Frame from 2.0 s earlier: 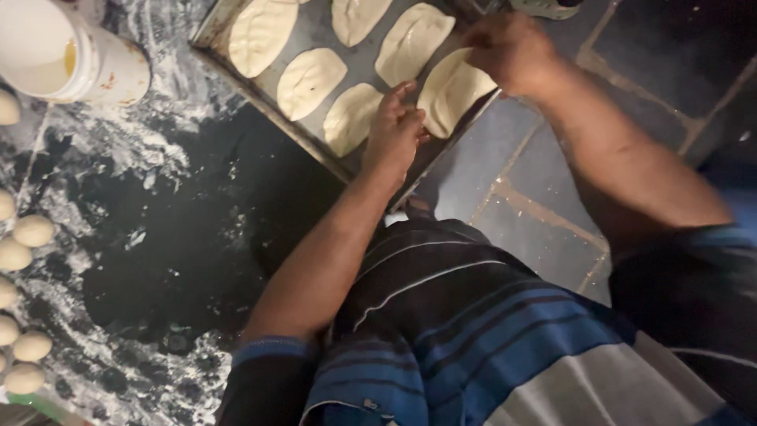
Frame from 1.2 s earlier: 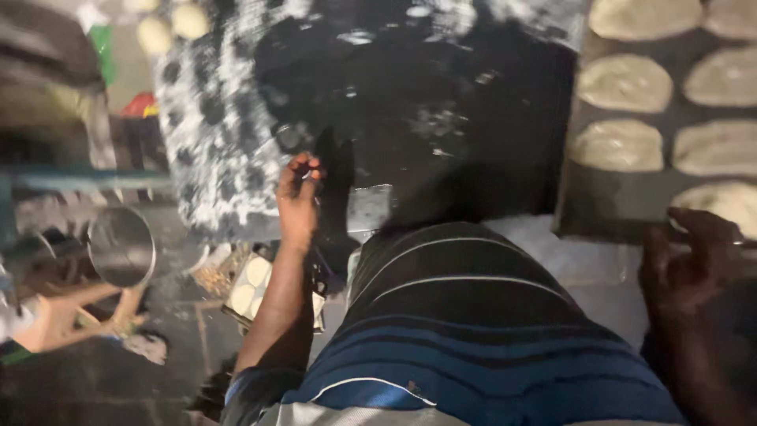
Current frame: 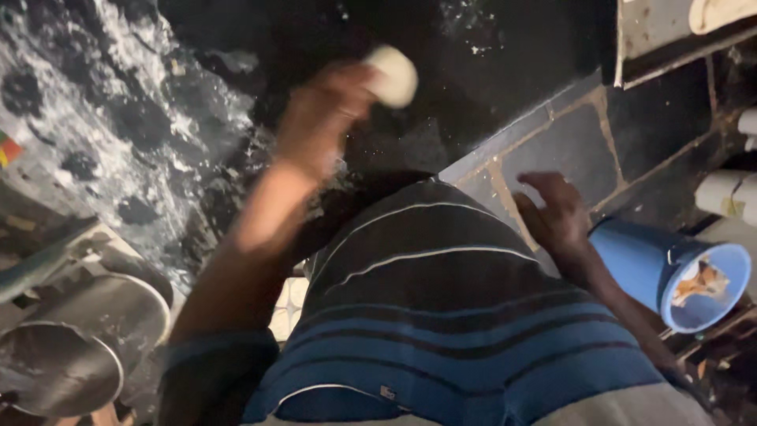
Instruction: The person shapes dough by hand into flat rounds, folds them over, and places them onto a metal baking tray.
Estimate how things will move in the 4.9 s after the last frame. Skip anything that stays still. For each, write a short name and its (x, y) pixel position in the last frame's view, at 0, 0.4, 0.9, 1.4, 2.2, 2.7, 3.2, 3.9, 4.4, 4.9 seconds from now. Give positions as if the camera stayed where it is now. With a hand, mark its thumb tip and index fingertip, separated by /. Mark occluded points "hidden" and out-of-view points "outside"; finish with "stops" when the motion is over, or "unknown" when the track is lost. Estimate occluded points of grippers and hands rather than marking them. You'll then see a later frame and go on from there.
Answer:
dough piece: (389, 77) (409, 114) (365, 97) (345, 154) (355, 101) (379, 99) (368, 69) (378, 53) (388, 38) (419, 15)
left hand: (350, 93)/(361, 77) (294, 159)/(262, 133) (223, 226)/(183, 223) (224, 236)/(185, 229) (221, 238)/(190, 232) (219, 242)/(188, 234) (212, 241)/(184, 239) (218, 239)/(185, 241) (319, 192)/(294, 160) (414, 104)/(412, 53)
right hand: (514, 192)/(521, 174) (420, 116)/(405, 102) (374, 99)/(354, 91) (383, 219)/(337, 153) (349, 35)/(337, 15) (317, 94)/(291, 27) (339, 87)/(315, 10) (336, 155)/(312, 73) (391, 65)/(363, 47) (427, 133)/(424, 65)

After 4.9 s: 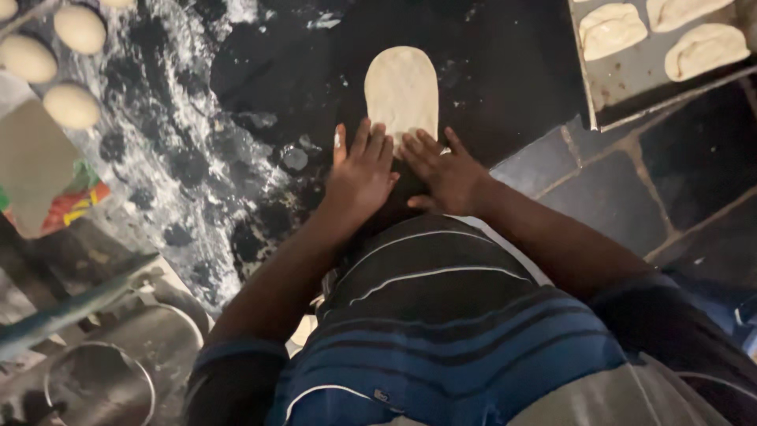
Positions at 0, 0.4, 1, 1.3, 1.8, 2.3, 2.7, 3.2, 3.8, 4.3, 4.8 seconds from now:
dough piece: (402, 97) (401, 110) (378, 101) (385, 112) (406, 120) (554, 128) (559, 134) (543, 124) stops
left hand: (395, 177)/(389, 139) (385, 166)/(381, 156) (375, 157)/(359, 97) (352, 117)/(349, 94) (377, 118)/(380, 101) (517, 133)/(523, 110) (536, 135)/(541, 115) (433, 188)/(419, 165) (329, 202)/(301, 192) (329, 205)/(305, 196) (338, 203)/(314, 193)
right hand: (409, 199)/(403, 144) (432, 156)/(433, 150) (381, 158)/(391, 100) (401, 109)/(413, 90) (423, 120)/(428, 105) (595, 108)/(595, 101) (583, 117)/(579, 104) (566, 146)/(586, 79) (495, 128)/(498, 61) (477, 80)/(474, 10) (489, 54)/outside

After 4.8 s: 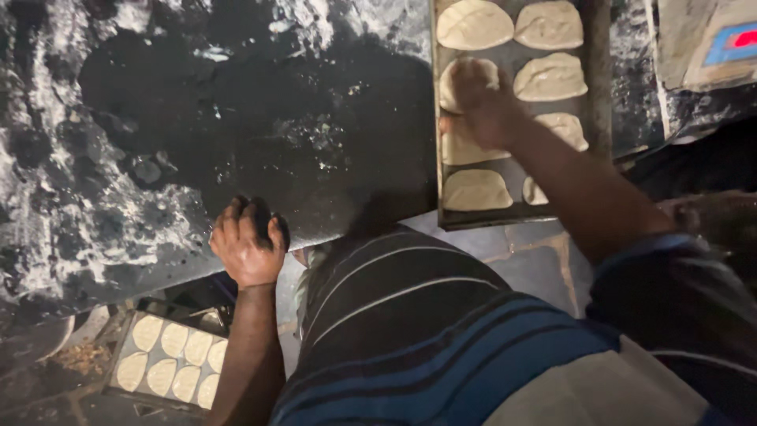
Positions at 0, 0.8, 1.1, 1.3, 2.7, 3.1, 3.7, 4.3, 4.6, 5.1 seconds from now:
left hand: (275, 215)/(253, 198) (276, 210)/(258, 195) (277, 210)/(256, 195) (274, 212)/(255, 196) (274, 205)/(256, 192) (276, 204)/(255, 190) (277, 202)/(256, 188) (275, 206)/(253, 193) (274, 205)/(255, 191) (280, 199)/(257, 187)
right hand: (444, 124)/(456, 73) (447, 66)/(453, 14) (456, 69)/(473, 10) (448, 79)/(462, 24) (510, 74)/(538, 31) (510, 125)/(546, 75) (497, 116)/(524, 74) (449, 129)/(474, 72) (472, 122)/(491, 71) (445, 201)/(456, 146)

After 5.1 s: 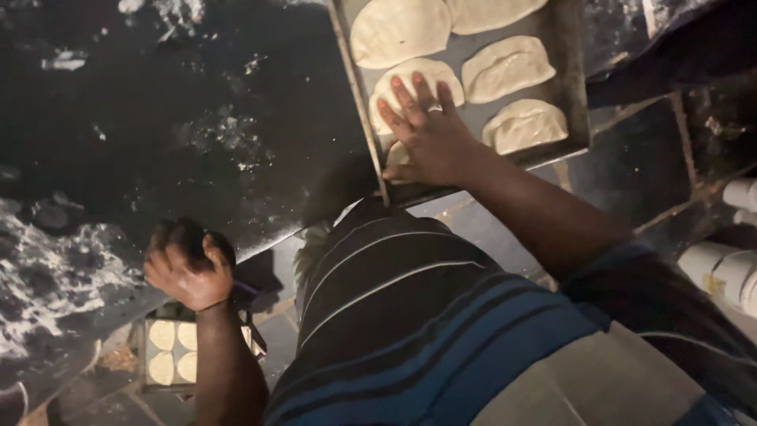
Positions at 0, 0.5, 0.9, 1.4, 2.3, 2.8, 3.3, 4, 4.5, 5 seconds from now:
left hand: (206, 234)/(185, 225) (210, 232)/(191, 226) (215, 230)/(192, 223) (212, 232)/(189, 224) (207, 246)/(188, 237) (212, 253)/(191, 245) (200, 261)/(176, 252) (200, 272)/(182, 262) (202, 267)/(182, 257) (205, 258)/(182, 253)
right hand: (393, 174)/(390, 108) (454, 154)/(467, 83) (467, 132)/(477, 64) (475, 123)/(492, 55) (512, 173)/(506, 165) (527, 151)/(523, 150) (482, 158)/(475, 163) (418, 188)/(417, 183) (399, 187)/(390, 182) (411, 213)/(424, 158)

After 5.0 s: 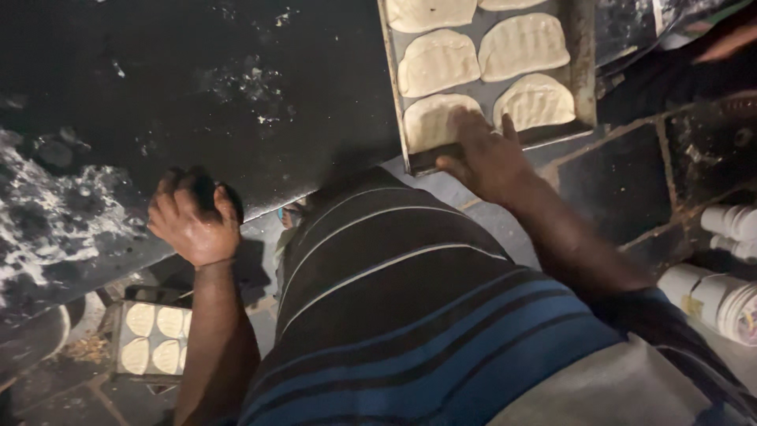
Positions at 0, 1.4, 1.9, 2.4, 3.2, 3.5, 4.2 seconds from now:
left hand: (221, 185)/(197, 177) (198, 278)/(145, 255) (258, 325)/(230, 316) (256, 306)/(235, 298) (254, 291)/(237, 287) (261, 288)/(250, 280) (265, 284)/(270, 272)
right hand: (439, 166)/(458, 113) (457, 80)/(485, 31) (467, 48)/outside (521, 85)/(550, 46) (511, 165)/(528, 118) (500, 154)/(516, 109) (532, 136)/(567, 92)

